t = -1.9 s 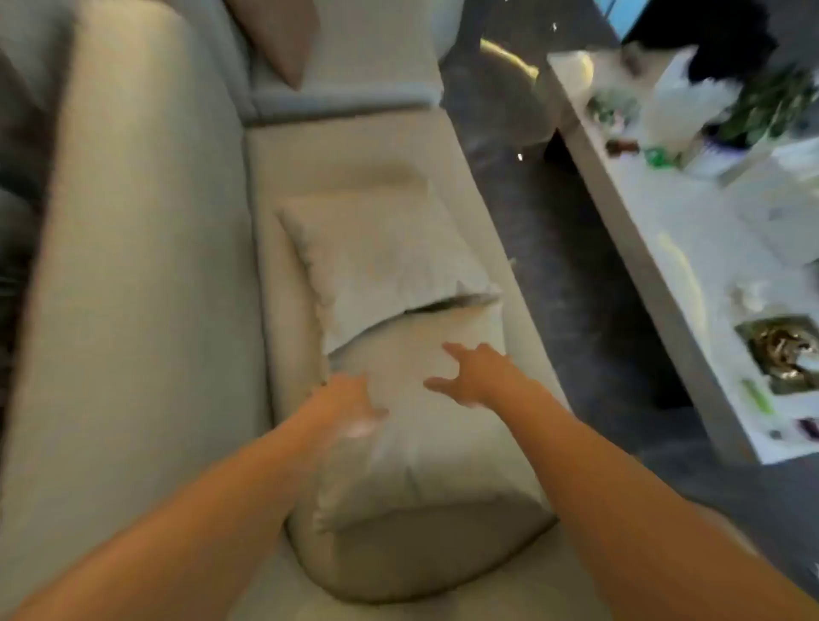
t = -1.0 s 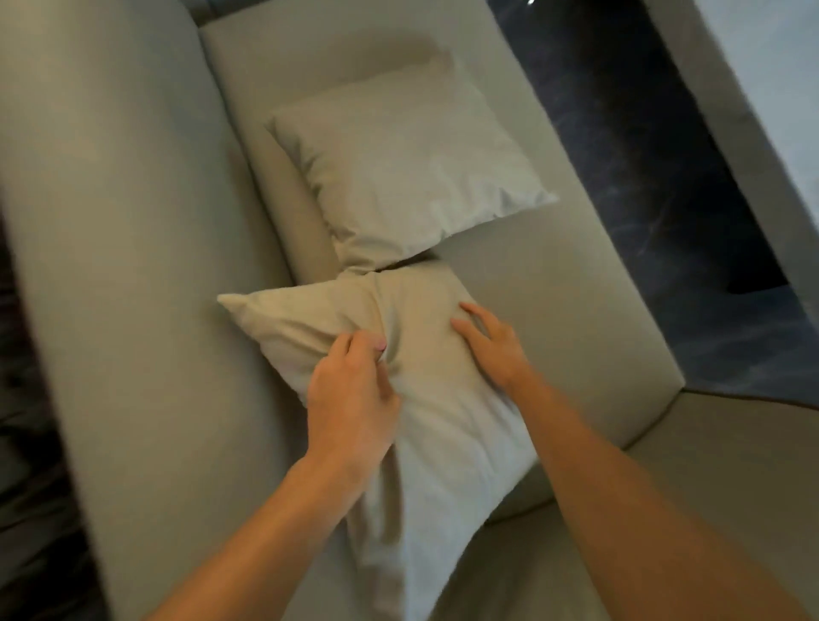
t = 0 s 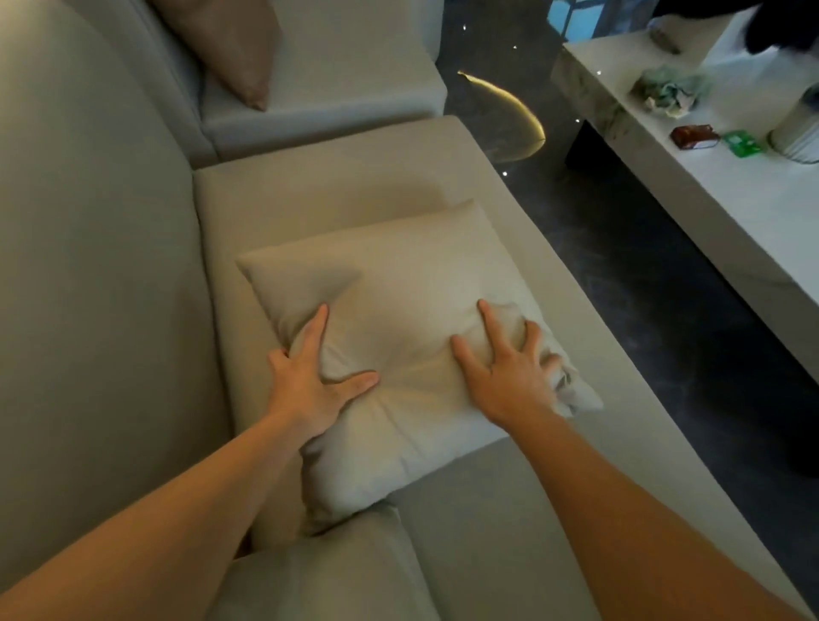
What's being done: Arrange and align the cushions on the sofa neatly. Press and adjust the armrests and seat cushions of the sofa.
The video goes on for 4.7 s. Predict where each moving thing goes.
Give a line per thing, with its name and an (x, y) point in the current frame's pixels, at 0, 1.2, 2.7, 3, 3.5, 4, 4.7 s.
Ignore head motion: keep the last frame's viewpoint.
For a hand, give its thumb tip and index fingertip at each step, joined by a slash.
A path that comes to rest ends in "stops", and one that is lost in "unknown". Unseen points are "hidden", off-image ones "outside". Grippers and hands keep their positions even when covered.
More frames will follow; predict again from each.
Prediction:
light beige cushion: (403, 346) (124, 253) (130, 153) stops
beige curved sofa section: (294, 397) (294, 397) outside outside outside outside outside
left hand: (380, 372)/(321, 304) outside unknown
right hand: (456, 337)/(485, 301) (197, 492)/(176, 473) unknown

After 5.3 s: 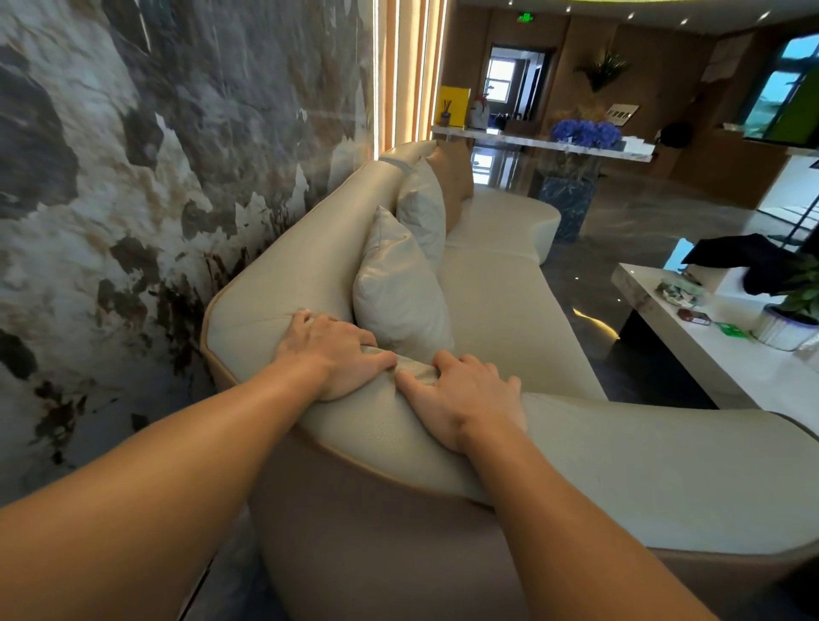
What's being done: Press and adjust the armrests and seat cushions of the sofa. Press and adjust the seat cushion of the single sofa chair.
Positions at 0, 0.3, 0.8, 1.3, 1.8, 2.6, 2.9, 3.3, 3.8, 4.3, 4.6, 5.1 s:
beige curved sofa section: (461, 371) (459, 384) (496, 418) stops
left hand: (397, 352)/(377, 354) (384, 347)/(375, 351) (228, 236)/(208, 247) unknown
right hand: (403, 367)/(431, 375) (403, 371)/(437, 384) (500, 311)/(548, 364) unknown

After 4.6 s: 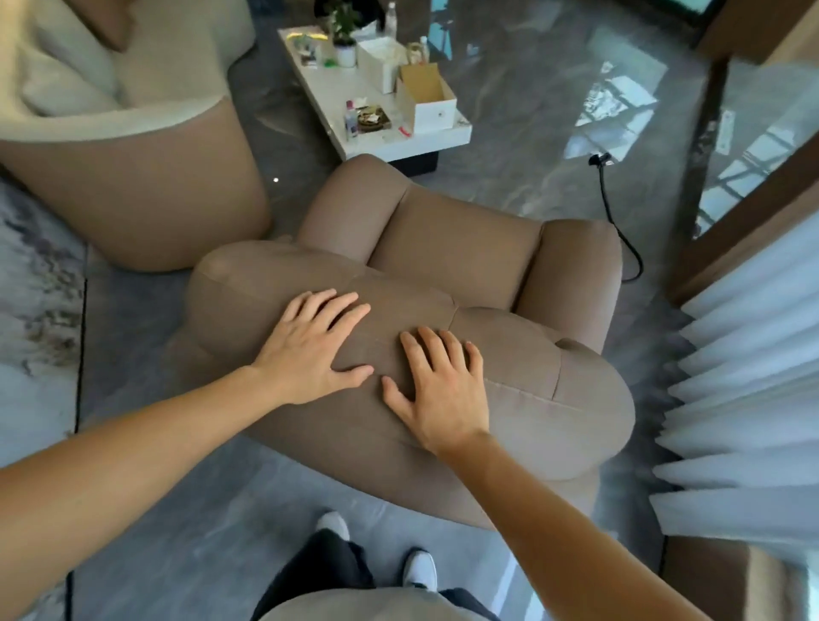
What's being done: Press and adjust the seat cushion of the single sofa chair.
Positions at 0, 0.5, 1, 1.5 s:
brown leather armchair: (416, 327) (523, 337) (660, 331) (696, 359)
left hand: (368, 366)/(360, 306) (468, 399)/(440, 339) (605, 391)/(552, 340) (629, 428)/(585, 373)
right hand: (386, 377)/(409, 342) (495, 402)/(497, 360) (628, 390)/(608, 348) (648, 396)/(631, 343)

